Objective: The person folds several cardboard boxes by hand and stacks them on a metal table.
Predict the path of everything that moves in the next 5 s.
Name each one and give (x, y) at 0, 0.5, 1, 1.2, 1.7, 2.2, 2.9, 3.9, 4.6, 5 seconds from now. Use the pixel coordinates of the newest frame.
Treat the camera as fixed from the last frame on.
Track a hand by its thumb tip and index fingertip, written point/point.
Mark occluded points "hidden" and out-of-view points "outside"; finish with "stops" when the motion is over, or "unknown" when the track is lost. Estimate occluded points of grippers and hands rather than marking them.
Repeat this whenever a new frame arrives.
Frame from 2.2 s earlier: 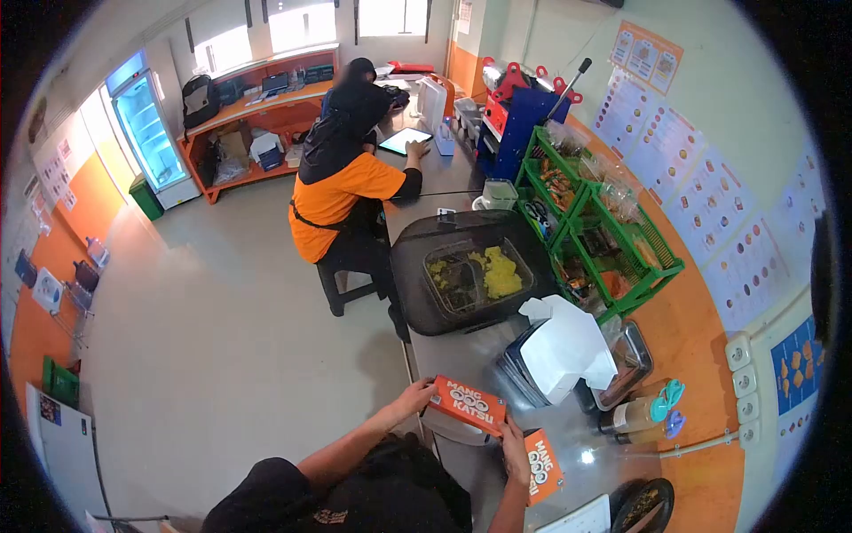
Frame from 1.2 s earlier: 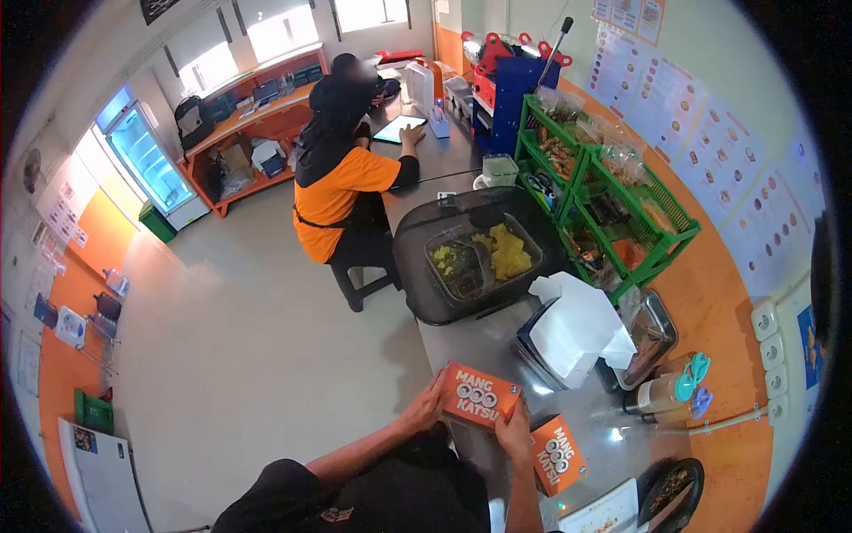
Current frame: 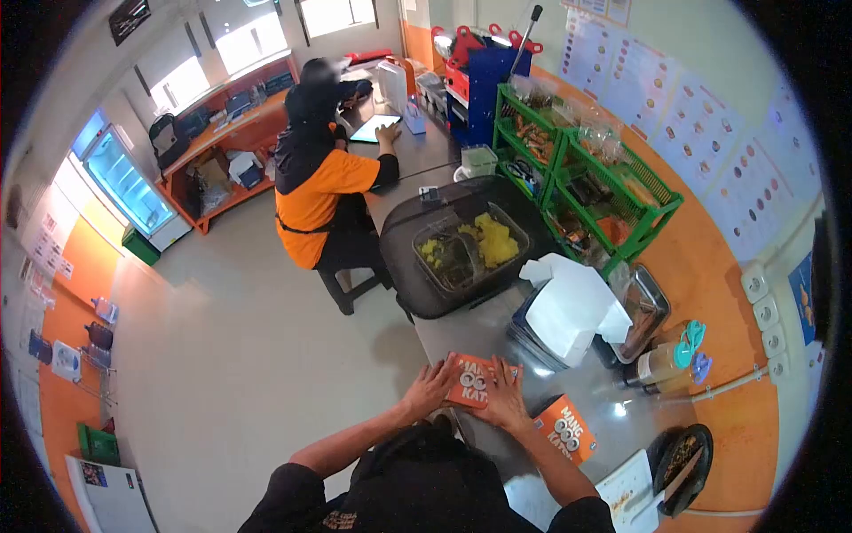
orange Mang Katsu cardboard box: (479, 382) (507, 371) (514, 367) (517, 367) (529, 379) (595, 417) (583, 427) (484, 485) stops
orange and navy cardboard box with white inside: (572, 306) (572, 306) (572, 306) (572, 306) (572, 306) (572, 306) (572, 306) (586, 300) (517, 324) (520, 316)
left hand: (454, 400)/(459, 363) (465, 402)/(476, 360) (461, 401)/(475, 361) (466, 399)/(477, 359) (468, 396)/(475, 353) (474, 409)/(475, 380) (527, 433)/(533, 409) (478, 384)/(476, 370) (457, 360)/(457, 350) (455, 347)/(460, 342)
right hand: (465, 404)/(486, 364) (469, 403)/(486, 363) (474, 398)/(488, 362) (473, 396)/(489, 361) (481, 401)/(505, 363) (550, 443)/(590, 416) (549, 451)/(593, 418) (536, 332)/(543, 329) (471, 386)/(484, 380) (487, 375)/(494, 368)

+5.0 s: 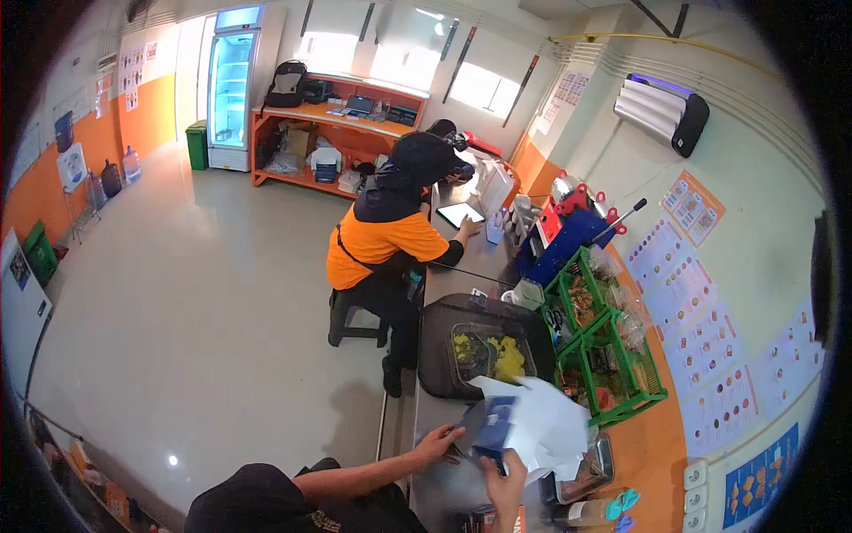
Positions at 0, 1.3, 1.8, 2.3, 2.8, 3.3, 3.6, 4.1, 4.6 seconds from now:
orange and navy cardboard box with white inside: (528, 425) (279, 397) (180, 381) (70, 358) (47, 306) hidden hidden hidden hidden
left hand: (461, 426)/(458, 425) (255, 412)/(247, 405) (170, 397)/(170, 398) (61, 373)/(62, 376) (36, 321)/(35, 328) unknown
right hand: (486, 457)/(494, 453) (271, 455)/(269, 445) (179, 416)/(179, 410) (84, 332)/(86, 325) (57, 287)/(61, 296) (17, 301)/(22, 305) unknown

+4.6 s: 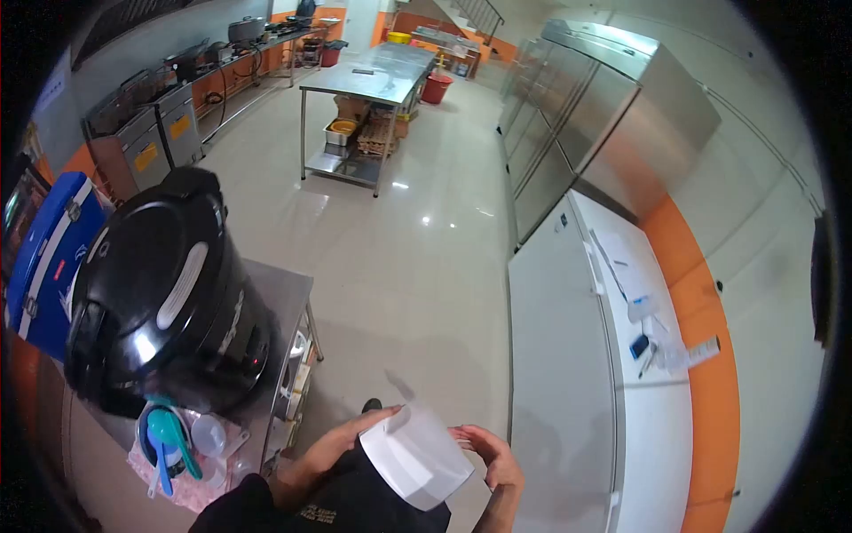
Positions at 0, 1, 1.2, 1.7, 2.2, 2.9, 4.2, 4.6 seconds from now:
orange and navy cardboard box with white inside: (417, 453) (466, 149) (449, 126) (458, 88) (444, 72) (413, 64) (437, 67) (455, 92)
left hand: (398, 409)/(409, 416) (440, 139)/(435, 141) (430, 117)/(427, 120) (446, 80)/(444, 81) (435, 66)/(435, 69) (401, 62)/(398, 62) (434, 68)/(432, 69) (467, 95)/(465, 99)
right hand: (477, 483)/(463, 421) (480, 137)/(478, 137) (461, 119)/(457, 114) (468, 86)/(466, 89) (446, 68)/(444, 70) (406, 61)/(404, 62) (429, 63)/(428, 65) (446, 91)/(442, 94)

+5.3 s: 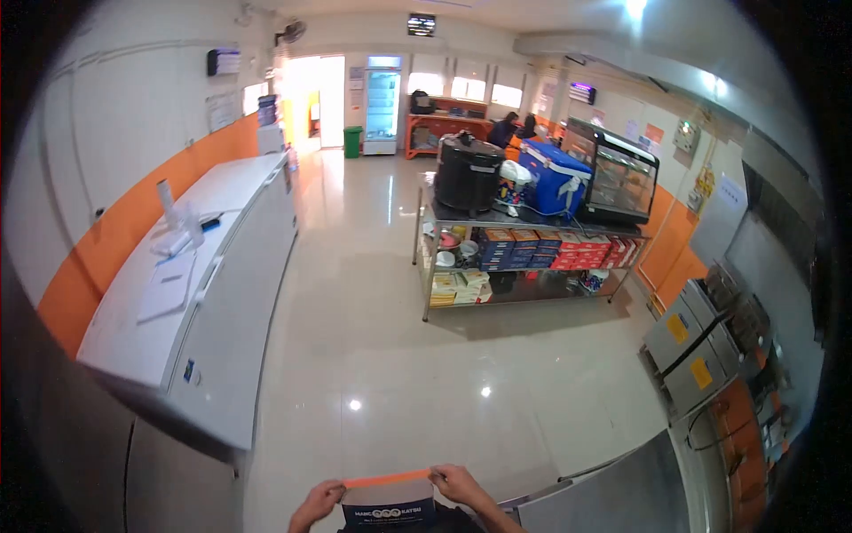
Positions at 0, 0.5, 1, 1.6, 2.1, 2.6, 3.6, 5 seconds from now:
orange and navy cardboard box with white inside: (387, 498) (441, 397) (515, 339) (624, 352) (675, 369) (707, 399) (717, 469) (709, 443)
left hand: (341, 486)/(344, 485) (413, 376)/(407, 381) (500, 317)/(495, 325) (620, 335)/(616, 340) (681, 353)/(673, 357) (718, 397)/(709, 400) (727, 472)/(721, 480) (712, 456)/(693, 466)
right hand: (430, 474)/(429, 473) (474, 389)/(479, 387) (542, 342)/(544, 352) (651, 365)/(645, 374) (686, 385)/(680, 394) (707, 416)/(701, 424) (680, 513)/(669, 518) (718, 430)/(707, 420)

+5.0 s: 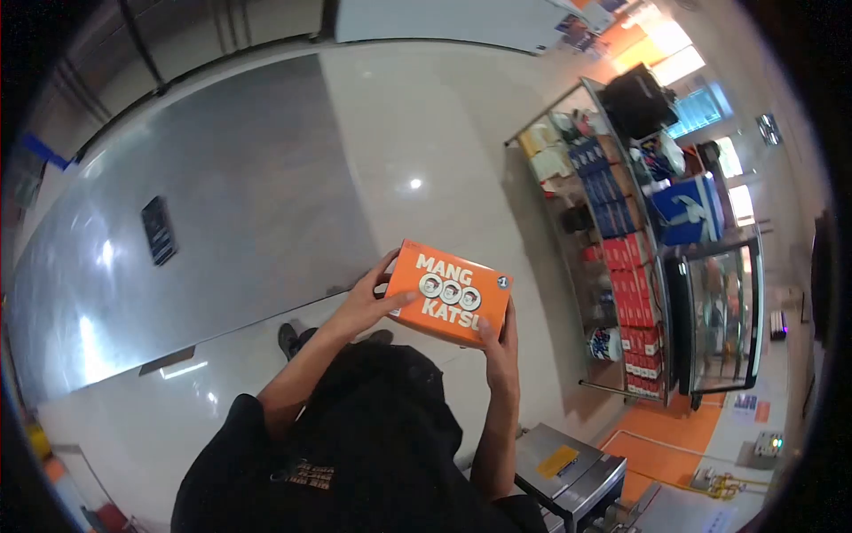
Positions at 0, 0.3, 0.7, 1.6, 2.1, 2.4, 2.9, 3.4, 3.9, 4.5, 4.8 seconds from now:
orange and navy cardboard box with white inside: (449, 293) (452, 296) (455, 291) (544, 93) (515, 24) outside (546, 3) (589, 29) (616, 82) (651, 136) (667, 163)
left hand: (414, 291)/(395, 250) (416, 286)/(410, 243) (438, 261)/(432, 248) (543, 69)/(535, 66) (509, 8)/(501, 7) outside outside (591, 24)/(590, 26) (624, 83)/(620, 87) (656, 132)/(654, 138) (669, 163)/(667, 167)
right hand: (482, 316)/(502, 290) (475, 324)/(499, 303) (467, 313)/(494, 302) (563, 119)/(554, 118) (555, 36)/(547, 35) (573, 17)/(571, 21) (573, 16)/(568, 18) (614, 47)/(610, 50) (627, 93)/(625, 97) (663, 148)/(660, 154) (672, 165)/(671, 171)

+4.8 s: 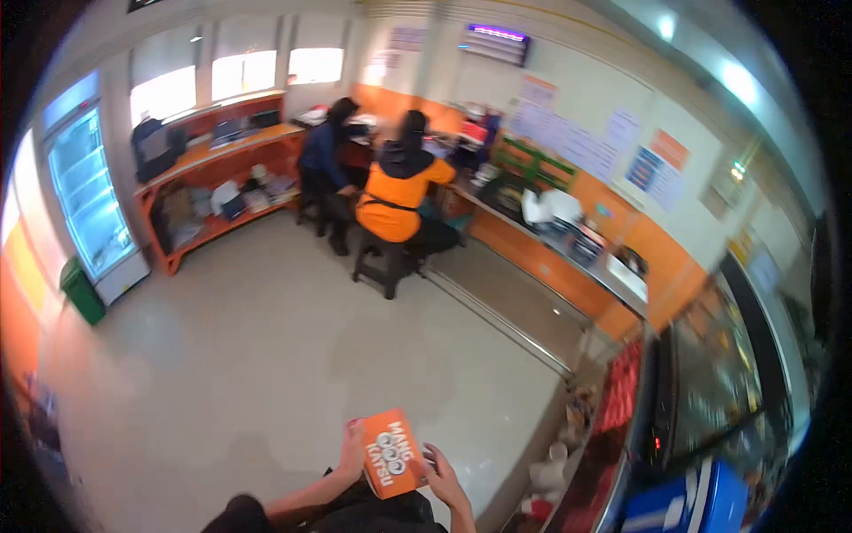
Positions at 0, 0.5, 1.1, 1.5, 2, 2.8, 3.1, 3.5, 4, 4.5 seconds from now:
orange and navy cardboard box with white inside: (391, 453) (498, 364) (537, 265) (569, 234) (595, 232) (588, 236) (588, 236) (592, 226) stops
left hand: (358, 420)/(367, 417) (481, 334)/(471, 341) (529, 250)/(520, 257) (562, 226)/(555, 230) (585, 242)/(575, 229) (584, 246)/(576, 237) (584, 243)/(576, 236) (582, 245)/(574, 236) (547, 247)/(542, 250) (539, 234)/(532, 241)
right hand: (422, 460)/(427, 443) (527, 363)/(524, 365) (542, 272)/(547, 259) (576, 235)/(578, 222) (601, 235)/(601, 223) (600, 235)/(596, 222) (600, 235)/(596, 222) (598, 228)/(596, 214) (547, 229)/(544, 226) (558, 228)/(556, 226)

